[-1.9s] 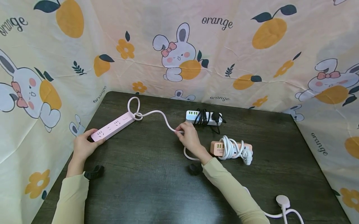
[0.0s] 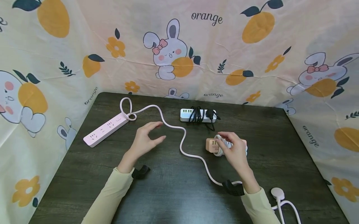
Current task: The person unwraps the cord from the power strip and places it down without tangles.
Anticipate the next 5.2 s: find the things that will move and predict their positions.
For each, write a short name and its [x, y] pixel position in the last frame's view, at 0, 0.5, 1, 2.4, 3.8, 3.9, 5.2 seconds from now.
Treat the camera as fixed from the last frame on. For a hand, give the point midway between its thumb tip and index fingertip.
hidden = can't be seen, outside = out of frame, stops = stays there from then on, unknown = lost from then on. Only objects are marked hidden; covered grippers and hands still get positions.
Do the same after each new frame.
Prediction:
peach power strip with white cord: [225, 146] [225, 146] [225, 146] [228, 145] [204, 131] [198, 128] [180, 120]
left hand: [163, 131] [188, 137] [205, 142] [215, 145] [192, 134] [185, 130] [168, 124]
right hand: [218, 137] [234, 142] [243, 144] [246, 146] [226, 123] [220, 119] [197, 117]

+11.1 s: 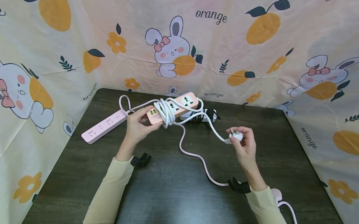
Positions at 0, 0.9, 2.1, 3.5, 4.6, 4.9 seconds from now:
peach power strip with white cord: [173, 109] [180, 119] [163, 106] [171, 111] stops
left hand: [158, 115] [163, 123] [146, 111] [154, 116] stops
right hand: [233, 132] [256, 95] [283, 147] [266, 158] [189, 141] [183, 142]

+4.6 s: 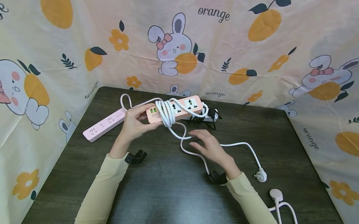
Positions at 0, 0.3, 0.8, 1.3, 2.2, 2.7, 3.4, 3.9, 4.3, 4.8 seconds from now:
peach power strip with white cord: [174, 110] [175, 111] [176, 116] [177, 122] [171, 118] [158, 106] [156, 106] [158, 107] [159, 107] [161, 109]
left hand: [157, 114] [157, 115] [157, 119] [159, 123] [153, 121] [140, 112] [138, 111] [140, 113] [141, 113] [144, 114]
right hand: [190, 139] [184, 140] [194, 127] [209, 114] [254, 100] [273, 116] [253, 135] [246, 143] [243, 147] [225, 139]

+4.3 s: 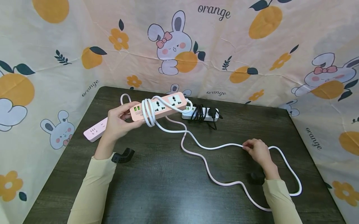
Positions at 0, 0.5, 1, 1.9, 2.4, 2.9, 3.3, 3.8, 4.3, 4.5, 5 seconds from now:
peach power strip with white cord: [159, 107] [161, 109] [162, 109] [164, 113] [163, 111] [163, 115] [158, 108] [153, 105] [147, 102] stops
left hand: [141, 112] [143, 113] [144, 113] [147, 117] [144, 115] [145, 117] [141, 112] [137, 111] [131, 109] stops
right hand: [244, 147] [226, 139] [182, 135] [212, 119] [206, 121] [243, 94] [253, 114] [266, 125] [256, 144] [251, 146] [246, 153]

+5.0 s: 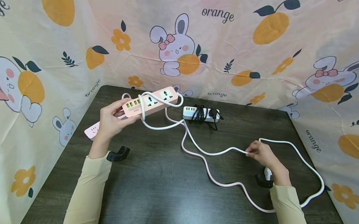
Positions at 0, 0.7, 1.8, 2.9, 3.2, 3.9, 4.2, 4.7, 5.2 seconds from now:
peach power strip with white cord: [150, 103] [151, 103] [157, 108] [155, 109] [151, 103] [141, 117] [131, 122] [108, 131] [96, 142]
left hand: [134, 108] [134, 108] [139, 112] [138, 113] [134, 108] [121, 120] [112, 126] [92, 137] [80, 149]
right hand: [247, 155] [240, 156] [179, 126] [224, 126] [204, 141] [259, 101] [284, 105] [295, 119] [288, 130]

